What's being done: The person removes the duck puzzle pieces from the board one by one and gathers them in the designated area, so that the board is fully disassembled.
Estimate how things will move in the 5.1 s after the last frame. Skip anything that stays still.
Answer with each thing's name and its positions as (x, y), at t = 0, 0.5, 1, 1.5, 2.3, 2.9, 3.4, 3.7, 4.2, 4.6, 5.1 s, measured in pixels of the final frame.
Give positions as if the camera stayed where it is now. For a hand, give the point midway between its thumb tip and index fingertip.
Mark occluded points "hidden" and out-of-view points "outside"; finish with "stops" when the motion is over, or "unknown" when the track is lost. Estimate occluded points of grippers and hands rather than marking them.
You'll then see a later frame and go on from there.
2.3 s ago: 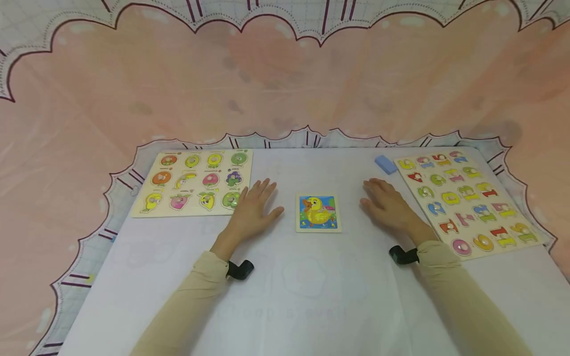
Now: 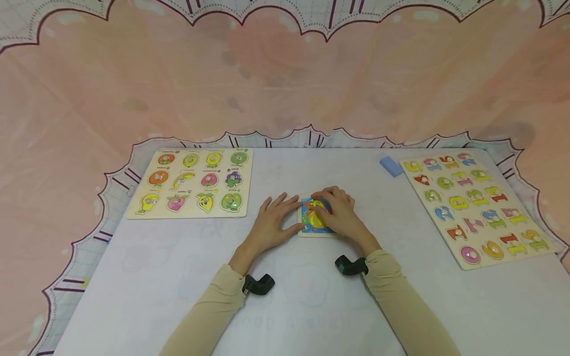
blue puzzle piece with orange duck beak: (306, 206) (307, 206) (308, 206) (319, 200) (346, 195) (350, 198) stops
right hand: (307, 203) (305, 201) (305, 201) (317, 195) (345, 189) (349, 191) (349, 192) (341, 192) (314, 204) stops

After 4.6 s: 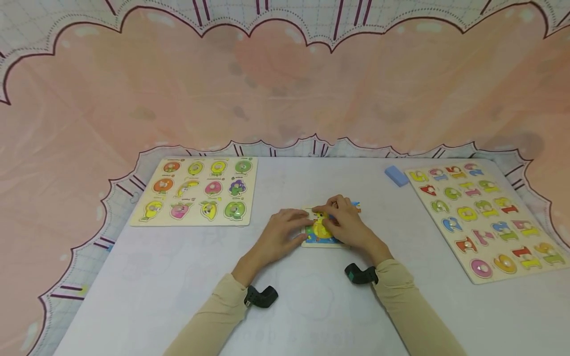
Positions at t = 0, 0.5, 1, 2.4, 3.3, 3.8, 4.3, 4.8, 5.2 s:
puzzle piece with yellow duck head: (321, 215) (321, 214) (322, 213) (349, 204) (366, 204) stops
right hand: (312, 216) (315, 214) (315, 210) (343, 199) (362, 198) (363, 201) (364, 203) (364, 201) (357, 199)

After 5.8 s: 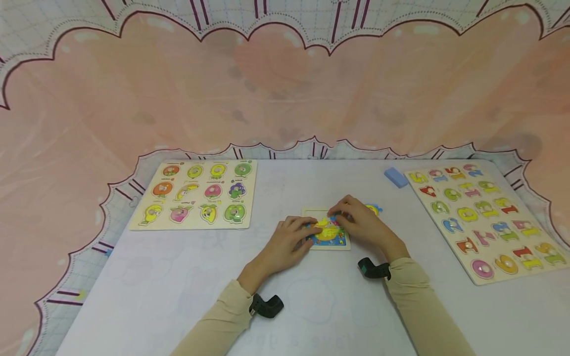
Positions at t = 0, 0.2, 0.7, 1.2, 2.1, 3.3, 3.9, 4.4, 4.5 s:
blue sky corner puzzle piece: (334, 218) (334, 218) (337, 217) (337, 217) (349, 209) (385, 209) stops
right hand: (327, 217) (325, 219) (326, 221) (326, 220) (338, 209) (377, 204) stops

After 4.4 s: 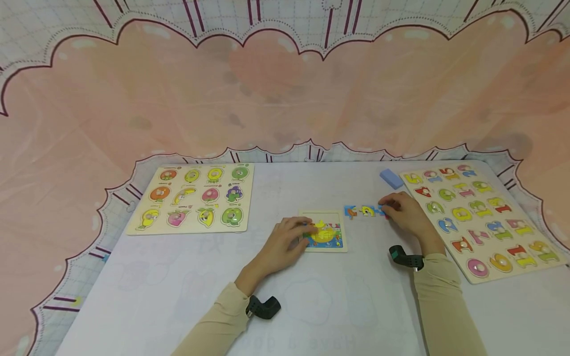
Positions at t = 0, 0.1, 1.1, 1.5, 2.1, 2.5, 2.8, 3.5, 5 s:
blue-green puzzle piece with yellow duck chest: hidden (309, 230) (309, 230) (309, 230) (309, 230) (310, 230) (310, 230) (311, 229) (325, 226)
right hand: (376, 205) (376, 206) (355, 202) (335, 209) (311, 222) (309, 225) (309, 226) (308, 225) (324, 222)

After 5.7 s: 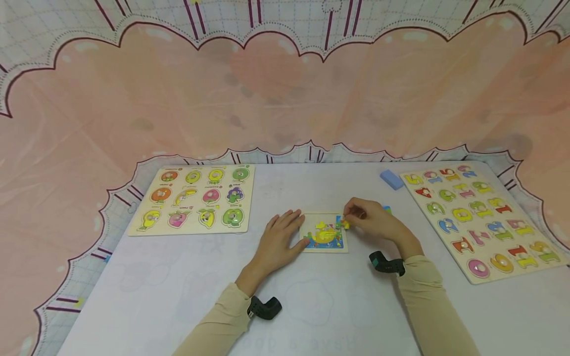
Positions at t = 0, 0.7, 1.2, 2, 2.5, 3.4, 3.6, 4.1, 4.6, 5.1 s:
right hand: (339, 217) (347, 219) (348, 221) (347, 219) (346, 222) (346, 222) (338, 221) (318, 228) stops

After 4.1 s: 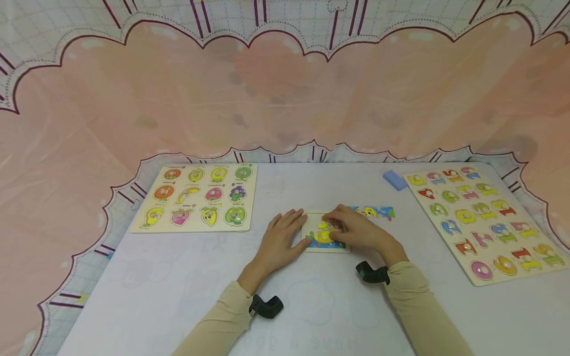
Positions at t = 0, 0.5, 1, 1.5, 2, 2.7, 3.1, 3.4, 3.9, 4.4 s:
yellow duck body puzzle piece: (325, 231) (326, 231) (325, 229) (326, 228) (329, 227) (344, 227) (357, 227) (367, 228) (371, 229) (371, 229)
right hand: (320, 227) (319, 228) (319, 228) (321, 227) (323, 226) (340, 226) (352, 226) (362, 226) (366, 228) (367, 228)

